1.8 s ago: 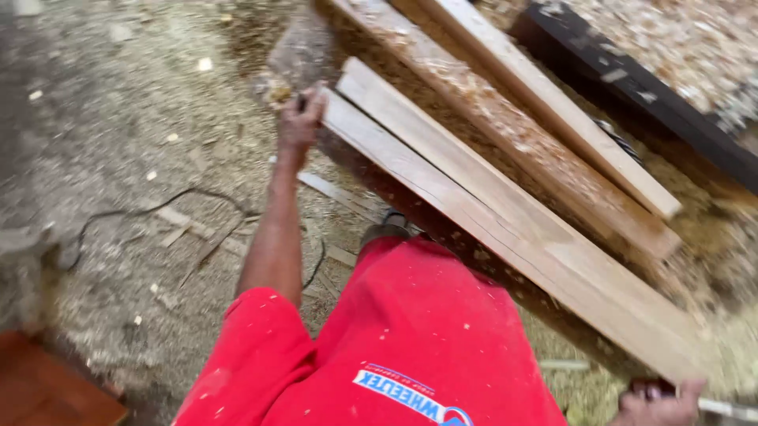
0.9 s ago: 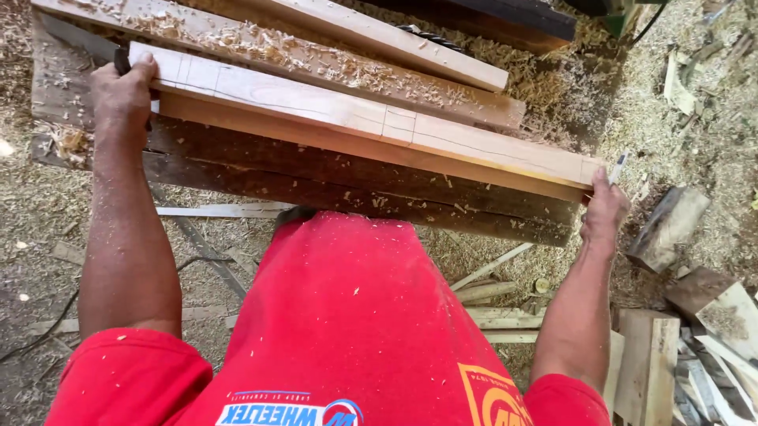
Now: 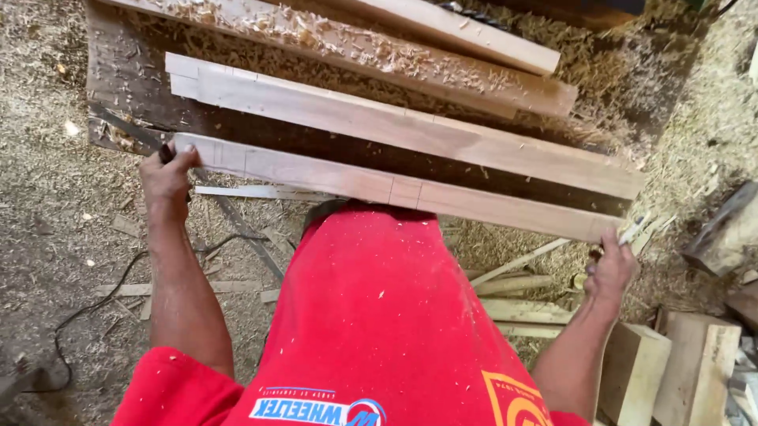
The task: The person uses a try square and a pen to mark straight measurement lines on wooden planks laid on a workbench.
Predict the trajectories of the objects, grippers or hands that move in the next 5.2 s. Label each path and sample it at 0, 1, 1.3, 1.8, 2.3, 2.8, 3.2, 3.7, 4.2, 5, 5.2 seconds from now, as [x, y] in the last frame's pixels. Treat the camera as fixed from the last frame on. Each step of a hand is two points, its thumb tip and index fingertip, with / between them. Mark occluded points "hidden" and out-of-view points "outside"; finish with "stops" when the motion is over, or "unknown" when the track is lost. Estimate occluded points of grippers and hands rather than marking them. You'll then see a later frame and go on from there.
try square: [140, 135] [157, 55] [146, 57] [154, 138] [173, 137] [159, 141] [167, 151] [170, 169] [122, 84] [536, 226] [559, 230]
ballpoint pen: [630, 232] [661, 157] [641, 160] [604, 187] [599, 217] [592, 220] [596, 222] [613, 244] [637, 214] [560, 256] [552, 267]
pale wooden plank with curved line: [397, 189] [398, 167] stops
pale wooden plank: [409, 129] [412, 110] [404, 110] [398, 179] [391, 181] [389, 184] [409, 191] [413, 195] [409, 159] [402, 178] [402, 178]
left hand: [189, 150]/[193, 159] [205, 61]/[198, 67] [198, 63]/[184, 72] [206, 138]/[199, 153] [219, 140]/[207, 158] [214, 140]/[203, 154] [226, 147]/[219, 161] [189, 151]/[191, 143] [181, 89]/[180, 101] [503, 232]/[500, 230] [554, 211]/[563, 204]
right hand: [611, 229]/[602, 235] [632, 160]/[638, 160] [609, 169]/[613, 163] [581, 189]/[597, 220] [572, 215]/[576, 229] [570, 219]/[575, 220] [576, 223]/[582, 222] [599, 239]/[599, 245] [611, 207]/[619, 213] [535, 253]/[595, 234] [537, 266]/[533, 277]

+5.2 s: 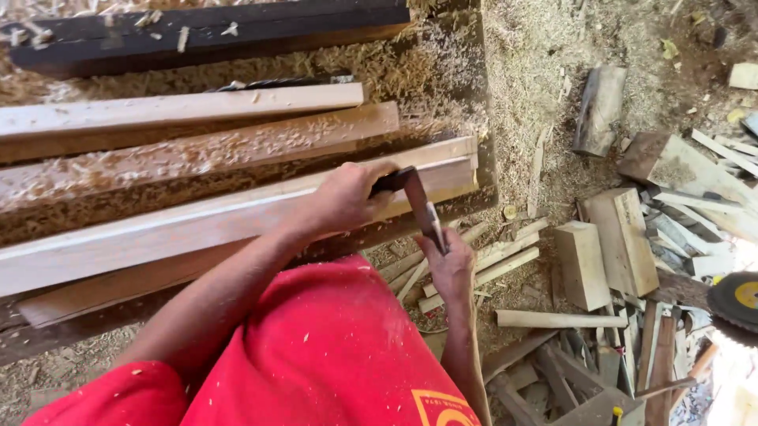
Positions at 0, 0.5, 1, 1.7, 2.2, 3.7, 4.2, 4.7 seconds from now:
try square: [415, 199] [429, 178] [435, 176] [437, 176] [437, 174] [437, 175] [421, 182] [421, 183]
ballpoint pen: [436, 227] [515, 219] [476, 211] [471, 193] [481, 225] [486, 221] [467, 208] [458, 200]
left hand: [388, 195]/[396, 180] [406, 164]/[405, 147] [409, 173]/[415, 145] [411, 170]/[416, 146] [413, 167]/[416, 146] [411, 172]/[417, 147] [396, 175]/[401, 152] [392, 185]/[401, 151]
right hand: [419, 237]/[427, 244] [503, 211]/[482, 211] [451, 190]/[453, 184] [445, 174]/[449, 169] [453, 209]/[452, 207] [457, 206]/[456, 205] [447, 192]/[446, 186] [436, 185]/[439, 179]

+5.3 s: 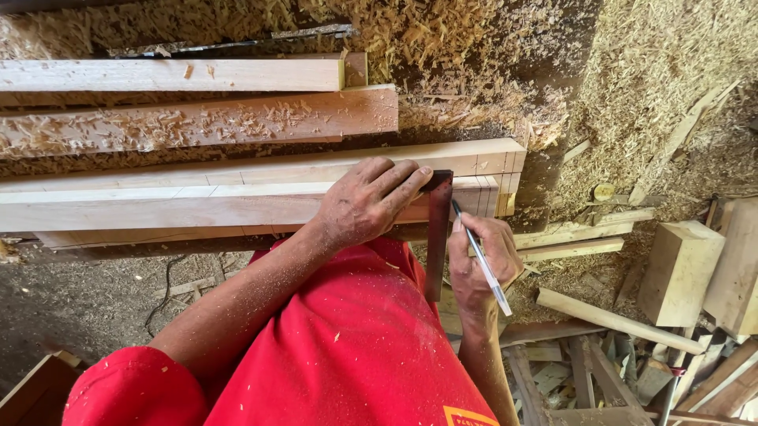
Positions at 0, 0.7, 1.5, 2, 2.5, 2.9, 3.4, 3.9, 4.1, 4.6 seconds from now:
try square: [438, 220] [381, 215] [12, 262] [26, 246] [65, 252] [88, 261] [27, 334] [84, 260] [128, 251] [137, 254]
ballpoint pen: [481, 257] [523, 299] [495, 283] [512, 279] [543, 291] [555, 280] [534, 252] [523, 246] [408, 267] [186, 279]
left hand: [404, 200]/[426, 167] [331, 184]/[326, 152] [17, 254]/[29, 239] [37, 237]/[40, 231] [26, 251]/[31, 226] [63, 262]/[72, 250] [30, 269]/[40, 255] [24, 218]/[13, 209] [105, 207]/[91, 189] [130, 228]/[111, 201]
right hand: [465, 225]/[468, 218] [501, 260]/[501, 256] [475, 253]/[477, 245] [499, 247]/[499, 241] [533, 252]/[534, 246] [541, 243]/[547, 236] [505, 219]/[513, 213] [500, 209]/[506, 200] [384, 223]/[385, 218] [178, 248]/[169, 241]

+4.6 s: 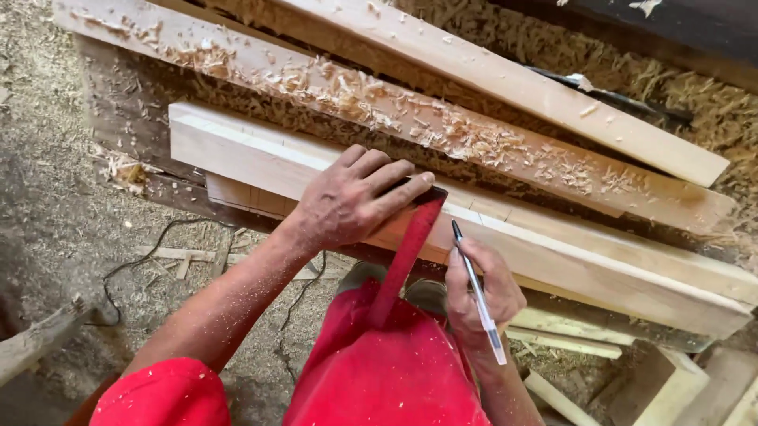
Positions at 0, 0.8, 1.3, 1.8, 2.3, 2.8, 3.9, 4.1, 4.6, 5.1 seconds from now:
try square: [412, 240] [412, 237] [414, 236] [421, 237] [452, 249] [455, 251] [126, 175] [36, 221] [91, 208] [104, 176]
ballpoint pen: [478, 292] [466, 282] [462, 278] [493, 320] [500, 301] [498, 295] [474, 291] [468, 288] [670, 367] [734, 376]
pale wooden plank: [456, 228] [456, 228] [456, 228] [456, 228] [456, 228] [456, 228] [456, 228] [456, 228] [456, 228] [477, 204]
left hand: [402, 204]/[426, 171] [400, 208]/[432, 175] [401, 209]/[433, 174] [407, 208]/[439, 172] [439, 218]/[472, 185] [437, 219]/[473, 189] [98, 156]/[121, 131] [107, 160]/[107, 145] [145, 119]/[150, 107] [204, 85]/[216, 85]
right hand: [459, 251]/[470, 242] [450, 243]/[459, 234] [447, 237]/[455, 230] [470, 274]/[468, 270] [486, 254]/[496, 250] [484, 254]/[493, 247] [452, 254]/[456, 248] [446, 253]/[450, 246] [674, 326]/[680, 319] outside

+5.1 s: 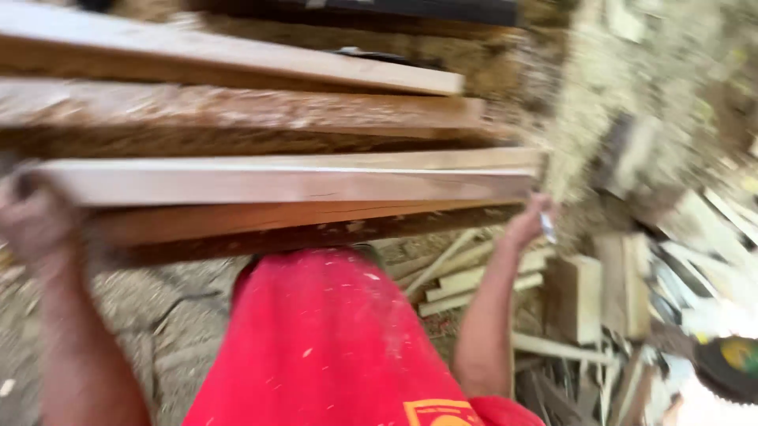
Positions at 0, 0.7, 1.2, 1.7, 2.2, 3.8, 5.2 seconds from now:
ballpoint pen: [546, 225] [544, 188] [345, 171] [345, 169] [444, 188] [579, 195] [451, 119]
pale wooden plank: [326, 185] [304, 170] [301, 169] [297, 161] [328, 164] [290, 157] [284, 177]
left hand: [33, 185]/[48, 184] outside [5, 179]/outside [3, 174]/outside [13, 173]/outside [6, 180]/outside [22, 206]/[19, 198]
right hand: [544, 195]/[547, 194] [541, 162]/[527, 158] [310, 176]/[310, 170] [311, 172]/[312, 169] [415, 178]/[413, 176] [556, 171]/[546, 175] [430, 140]/[427, 106]

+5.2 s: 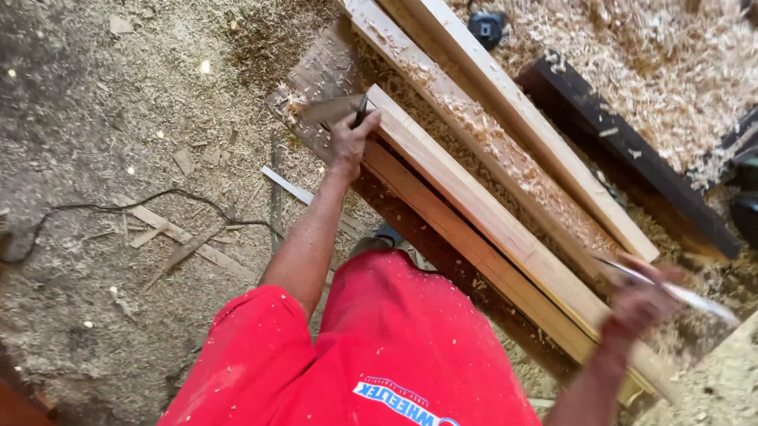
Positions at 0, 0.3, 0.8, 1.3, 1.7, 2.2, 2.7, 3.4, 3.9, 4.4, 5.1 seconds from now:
try square: [339, 110] [330, 117] [337, 126] [326, 128] [351, 122] [313, 112] [374, 128] [367, 165] [432, 191] [429, 196] [427, 197]
ballpoint pen: [669, 290] [448, 163] [439, 154] [454, 162] [686, 352] [697, 412] [659, 392] [472, 206] [473, 203] [465, 196] [463, 196]
pale wooden plank: [497, 225] [500, 241] [500, 240] [505, 241] [499, 217] [495, 257] [481, 267] [486, 274] stops
left hand: [380, 116]/[377, 111] [381, 127]/[381, 127] [384, 131]/[386, 132] [381, 132]/[382, 132] [386, 119]/[386, 121] [358, 121]/[359, 132] [370, 139]/[359, 150] [400, 172]/[415, 167] [415, 210]/[419, 216] stops
right hand: [640, 289]/[650, 268] [420, 152]/[420, 149] [414, 146]/[412, 143] [429, 154]/[429, 153] [654, 327]/[669, 327] [657, 390]/[656, 391] [652, 387]/[647, 411] [461, 210]/[457, 205] [465, 204]/[463, 193] [462, 195]/[462, 193] [459, 193]/[459, 193]

